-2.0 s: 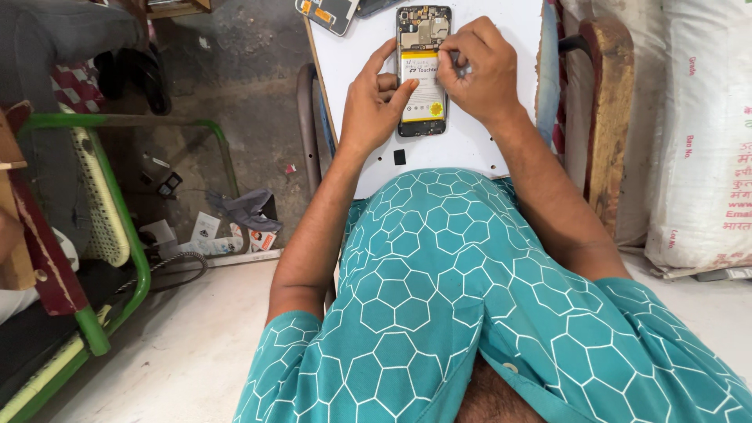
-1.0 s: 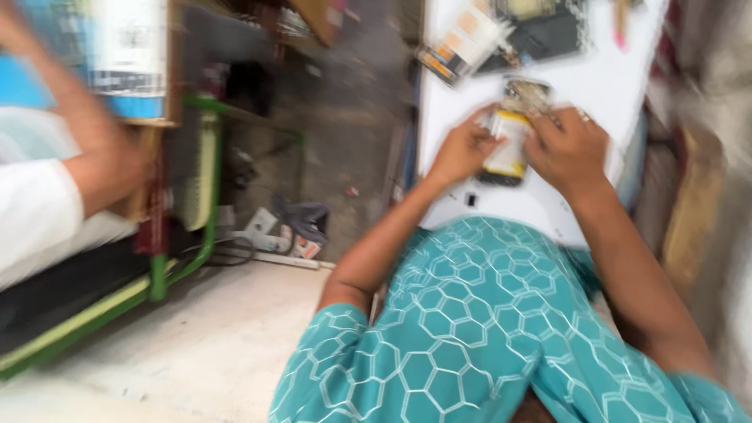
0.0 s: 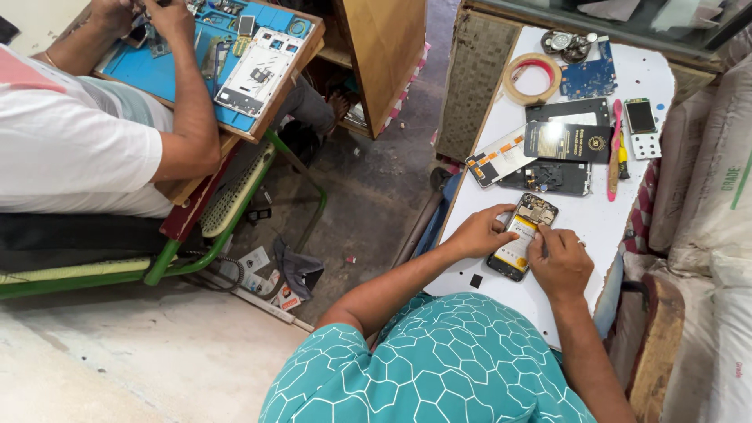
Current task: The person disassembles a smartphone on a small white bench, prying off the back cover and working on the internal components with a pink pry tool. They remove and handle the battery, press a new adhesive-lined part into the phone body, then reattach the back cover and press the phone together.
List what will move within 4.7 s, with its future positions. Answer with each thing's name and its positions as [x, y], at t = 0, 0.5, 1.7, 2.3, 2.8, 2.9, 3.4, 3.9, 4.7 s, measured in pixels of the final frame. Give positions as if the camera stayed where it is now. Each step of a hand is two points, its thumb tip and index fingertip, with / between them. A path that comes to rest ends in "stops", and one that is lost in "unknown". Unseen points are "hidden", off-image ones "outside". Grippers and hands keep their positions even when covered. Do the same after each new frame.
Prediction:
opened smartphone body: [522, 236] [520, 237] [524, 236] [524, 248] [522, 251] [522, 251] [521, 250] [517, 248] [529, 248]
white and yellow phone battery: [517, 243] [515, 245] [527, 242] [533, 251] [542, 252] [543, 252] [545, 254] [536, 249] [538, 255]
left hand: [515, 238]/[513, 206] [512, 240]/[511, 207] [518, 237]/[507, 211] [494, 277]/[492, 244] [366, 360]/[414, 309] [368, 353]/[413, 311] [370, 346]/[415, 314] [371, 357]/[414, 314] [449, 284]/[460, 254]
right hand: [539, 235]/[541, 226] [535, 236]/[537, 229] [504, 273]/[551, 243] [515, 284]/[545, 252] [517, 290]/[545, 257] [517, 290]/[545, 256] [522, 282]/[546, 257] [528, 243]/[529, 242] [529, 231]/[531, 226]

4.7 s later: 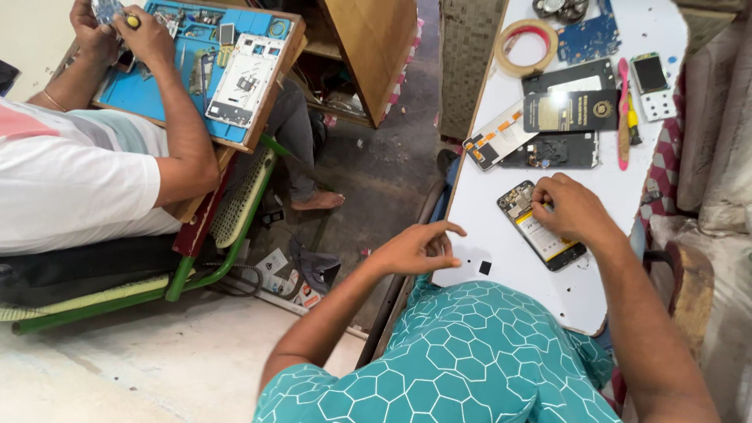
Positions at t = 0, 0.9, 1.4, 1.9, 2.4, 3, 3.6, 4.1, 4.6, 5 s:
opened smartphone body: [539, 224] [545, 229] [562, 201] [549, 223] [533, 252] [515, 246] [472, 219] [445, 217] [452, 216] [451, 227]
white and yellow phone battery: [544, 234] [543, 231] [553, 221] [564, 210] stops
black display panel with silver back and orange tabs: [497, 137] [497, 137] [497, 137] [497, 137] [497, 137] [497, 137] [497, 137] [503, 138] [477, 157] [482, 154]
left hand: [456, 271]/[466, 239] [516, 215]/[527, 202] [538, 189]/[542, 173] [520, 209]/[527, 191] [498, 234]/[510, 234] [478, 231]/[494, 222] [476, 213]/[457, 186] [448, 198]/[439, 179] [457, 200]/[451, 184] [457, 207]/[448, 188]
right hand: [537, 207]/[540, 201] [555, 255]/[571, 230] [578, 225]/[614, 198] [572, 238]/[585, 223] [548, 276]/[537, 238] [536, 255]/[543, 229] [468, 257]/[488, 218] [496, 182]/[471, 153] [493, 155]/[464, 142] [498, 165]/[463, 130]

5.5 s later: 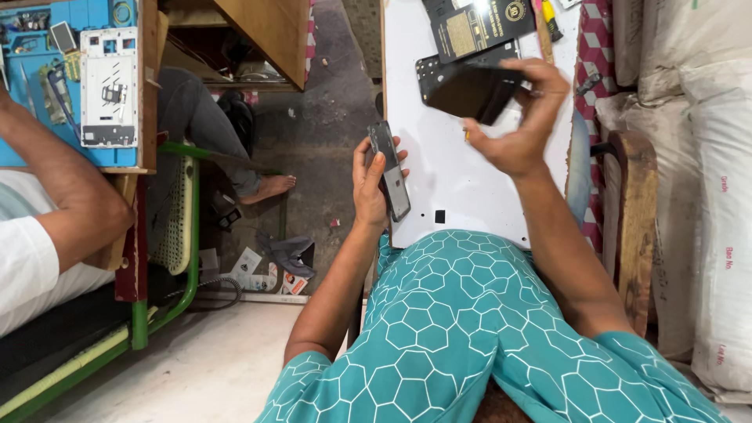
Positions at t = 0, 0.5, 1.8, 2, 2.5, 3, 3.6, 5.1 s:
opened smartphone body: [390, 170] [396, 153] [441, 155] [449, 158] [450, 155] [468, 153] [471, 142] [467, 158]
black display panel with silver back and orange tabs: [472, 90] [501, 224] [545, 156] [508, 155] [479, 167] [471, 142] [471, 142] [467, 162]
left hand: [379, 155]/[377, 136] [363, 141]/[394, 113] [399, 131]/[445, 111] [407, 133]/[451, 115] [427, 142]/[436, 120] [461, 134]/[449, 113] [468, 136]/[457, 112] [463, 147]/[452, 121]
right hand: [467, 118]/[522, 70] [534, 229]/[535, 211] [556, 194]/[546, 147] [509, 203]/[516, 152] [491, 221]/[500, 175] [481, 194]/[493, 151] [480, 193]/[486, 149] [478, 198]/[482, 158]

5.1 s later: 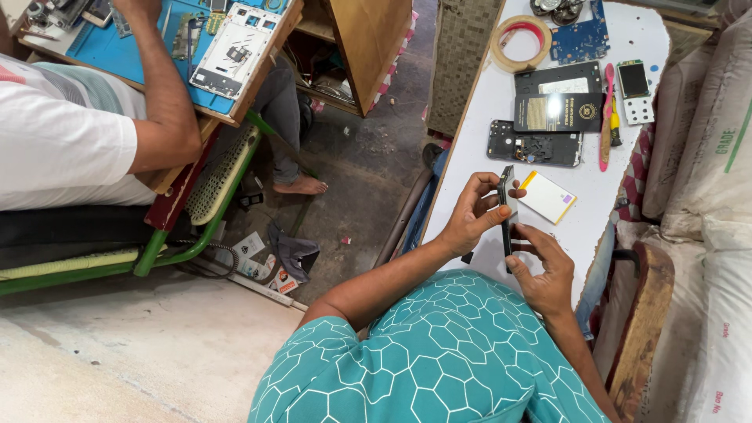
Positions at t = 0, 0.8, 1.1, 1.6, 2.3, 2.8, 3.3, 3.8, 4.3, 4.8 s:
opened smartphone body: [505, 220] [490, 221] [485, 223] [489, 227] [488, 230] [486, 228] [487, 234] [494, 246] stops
black display panel with silver back and orange tabs: [509, 220] [498, 219] [497, 221] [495, 227] [492, 230] [489, 228] [491, 233] [497, 246] stops
left hand: [507, 209]/[502, 185] [483, 194]/[487, 179] [477, 188]/[493, 177] [485, 204]/[486, 196] [459, 184]/[472, 201] [451, 189]/[466, 206] [449, 196]/[459, 216] [471, 209]/[481, 224] [495, 226]/[495, 220] [488, 224]/[489, 219]
right hand: [503, 257]/[518, 225] [488, 274]/[509, 226] [491, 277]/[505, 224] [495, 285]/[507, 238] [496, 285]/[515, 237] [505, 273]/[523, 239] [558, 254]/[550, 256] [514, 263]/[515, 255] stops

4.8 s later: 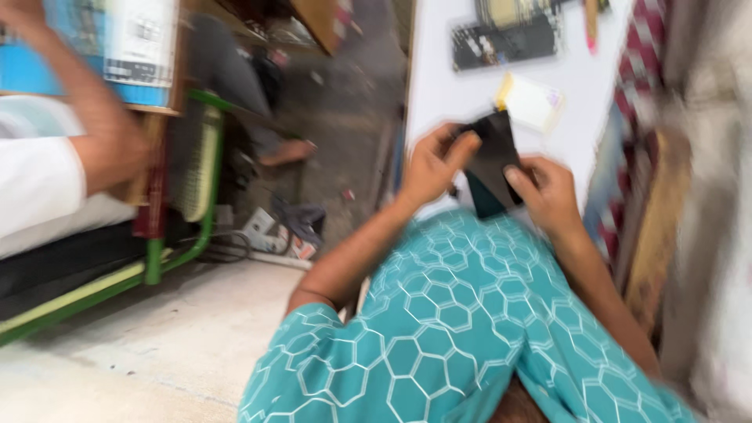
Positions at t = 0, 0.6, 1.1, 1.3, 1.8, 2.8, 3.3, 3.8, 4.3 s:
opened smartphone body: [488, 165] [509, 159] [498, 146] stops
black display panel with silver back and orange tabs: [492, 163] [512, 157] hidden hidden hidden hidden hidden hidden hidden
left hand: [474, 144]/[474, 136] [480, 137]/[489, 124] [467, 137]/[478, 114] [466, 148]/[476, 116] [477, 165]/[485, 112] [482, 169]/[488, 112] [482, 167]/[486, 109] [479, 169]/[487, 113] [475, 136]/[468, 95]
right hand: [511, 176]/[509, 167] [541, 170]/[503, 153] [507, 174]/[525, 127] [501, 179]/[525, 136] [504, 177]/[527, 131] [502, 174]/[527, 129] [502, 174]/[526, 126] [501, 174]/[529, 123] [502, 176]/[536, 119]

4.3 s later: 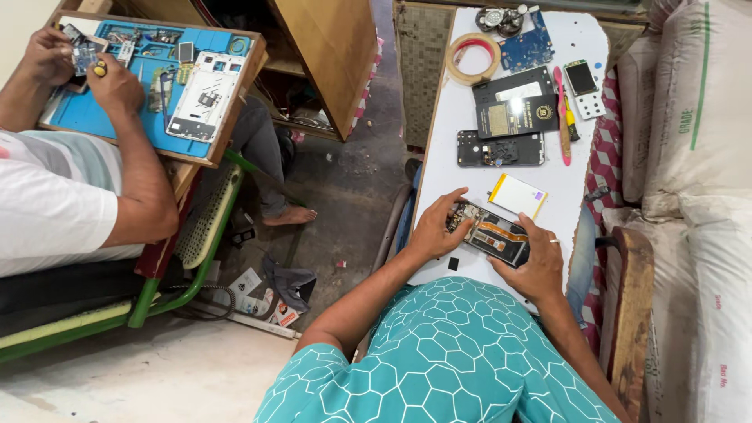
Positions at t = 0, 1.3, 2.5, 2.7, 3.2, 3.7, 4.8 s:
left hand: [472, 223]/[467, 189] [479, 215]/[469, 204] [484, 225]/[469, 201] [484, 224]/[467, 199] [484, 226]/[468, 198] [482, 225]/[468, 195] [471, 207]/[469, 190]

